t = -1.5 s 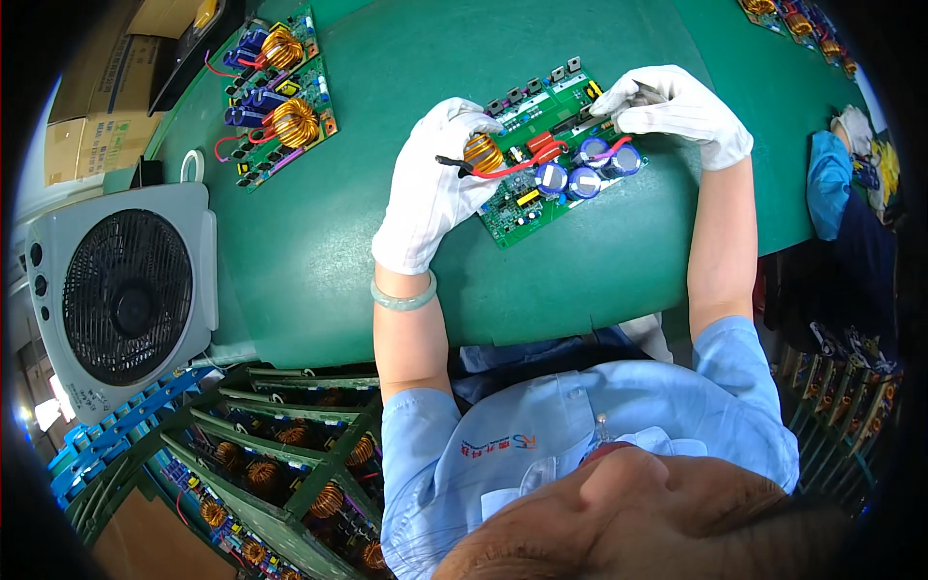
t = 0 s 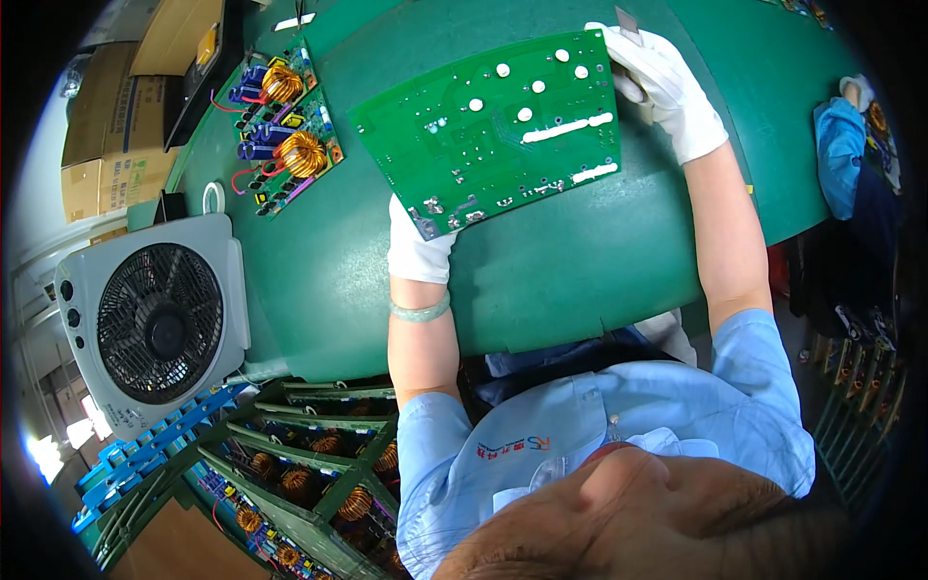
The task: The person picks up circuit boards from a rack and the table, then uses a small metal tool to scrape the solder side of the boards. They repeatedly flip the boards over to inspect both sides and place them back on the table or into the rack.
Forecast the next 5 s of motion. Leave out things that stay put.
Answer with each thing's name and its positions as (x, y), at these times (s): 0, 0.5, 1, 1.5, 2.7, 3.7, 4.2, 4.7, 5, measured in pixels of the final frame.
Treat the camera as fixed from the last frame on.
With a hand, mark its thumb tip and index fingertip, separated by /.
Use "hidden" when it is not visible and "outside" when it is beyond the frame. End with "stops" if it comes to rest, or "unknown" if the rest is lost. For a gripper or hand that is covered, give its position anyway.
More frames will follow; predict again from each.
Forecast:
small flat metal scraper: (628, 26) (543, 72) (530, 108) (532, 110) (547, 99) (543, 113) (551, 123) (551, 183) (550, 119)
right hand: (601, 30)/(584, 44) (572, 79)/(541, 55) (553, 123)/(544, 88) (556, 123)/(546, 90) (559, 108)/(548, 84) (559, 115)/(546, 97) (547, 135)/(536, 91) (549, 199)/(539, 172) (549, 129)/(544, 105)

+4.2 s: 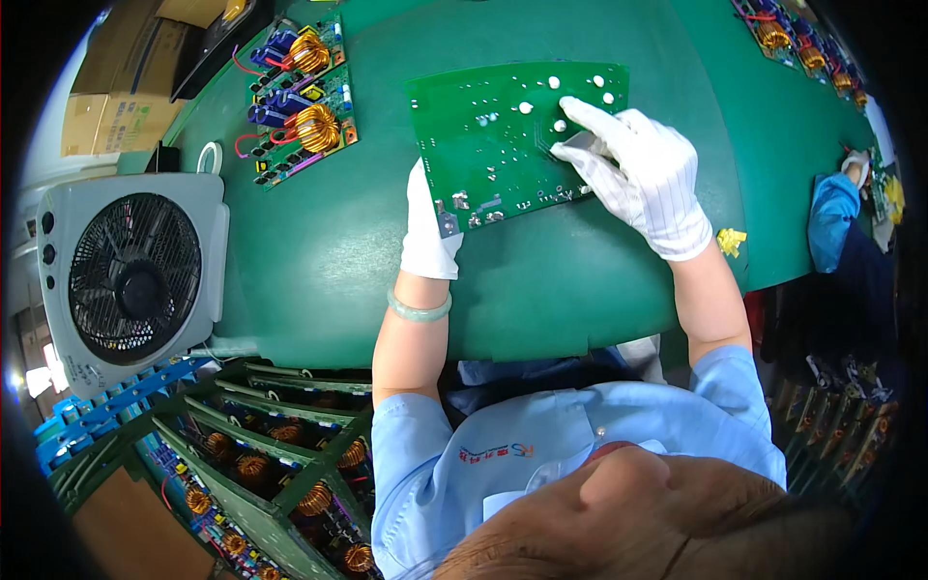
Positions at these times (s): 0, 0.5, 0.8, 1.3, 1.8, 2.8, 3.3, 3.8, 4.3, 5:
green circuit board: (519, 141) (524, 137) (514, 128) (514, 127) stops
small flat metal scraper: (580, 142) (567, 199) (579, 138) (536, 149) (546, 145) (538, 153) (572, 143) stops
left hand: (437, 151)/(463, 137) (439, 146)/(460, 136) (436, 146)/(461, 135) (433, 147)/(458, 136) (433, 145)/(456, 133) (438, 143)/(460, 135) (436, 137)/(466, 136) (461, 151)/(459, 136) (434, 137)/(463, 138) (440, 142)/(464, 136)
right hand: (573, 153)/(573, 109) (562, 214)/(558, 187) (576, 148)/(577, 124) (539, 162)/(541, 141) (551, 155)/(559, 136) (544, 161)/(539, 146) (575, 153)/(581, 141) stops

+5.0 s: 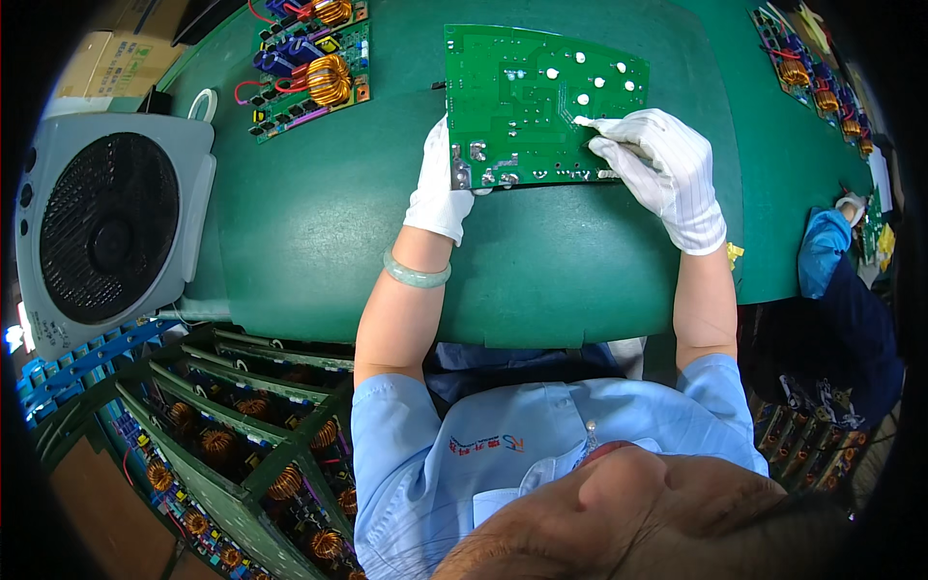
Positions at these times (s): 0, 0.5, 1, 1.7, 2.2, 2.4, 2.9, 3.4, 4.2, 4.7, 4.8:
green circuit board: (542, 107) (542, 107) (541, 106) (541, 106) (539, 108) (538, 110) (531, 114) (523, 113) (509, 111) stops
small flat metal scraper: (602, 135) (602, 138) (613, 149) (610, 154) hidden hidden hidden hidden hidden hidden hidden
left hand: (457, 113)/(481, 111) (452, 105)/(482, 109) (450, 114)/(475, 110) (452, 106)/(480, 111) (449, 116)/(472, 114) (450, 116)/(474, 108) (442, 112)/(468, 111) (435, 118)/(460, 109) (432, 125)/(449, 114) stops
right hand: (603, 146)/(612, 138) (600, 147)/(612, 138) (598, 152)/(609, 142) (599, 158)/(610, 146) (680, 84)/(675, 94) (709, 78)/(714, 100) (759, 81)/(703, 71) (750, 79)/(734, 63) (710, 70)/(709, 68) (670, 60)/(667, 50) (688, 60)/(687, 51)

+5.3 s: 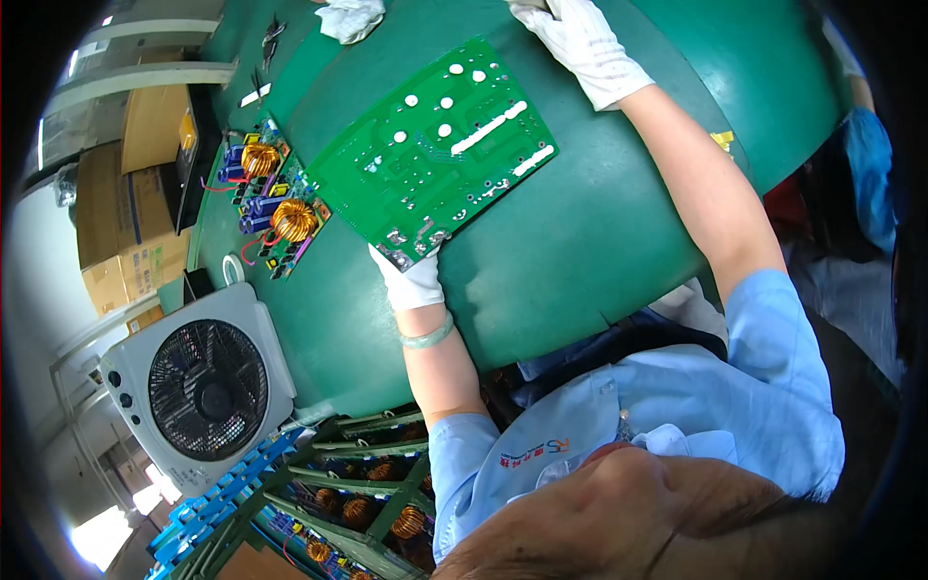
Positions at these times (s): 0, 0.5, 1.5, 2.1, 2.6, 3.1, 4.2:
small flat metal scraper: (528, 4) (533, 3) (512, 9) (517, 14) (524, 21) (535, 27) (540, 22)
left hand: (386, 207)/(395, 186) (382, 201)/(400, 177) (375, 197)/(398, 177) (378, 198)/(399, 174) (386, 203)/(396, 177) (425, 209)/(398, 183) (396, 203)/(399, 179)
right hand: (516, 9)/outside (527, 29)/(517, 26) (517, 50)/(498, 37) (518, 53)/(497, 37) (520, 52)/(505, 46) (517, 56)/(494, 45) (512, 41)/(493, 40)

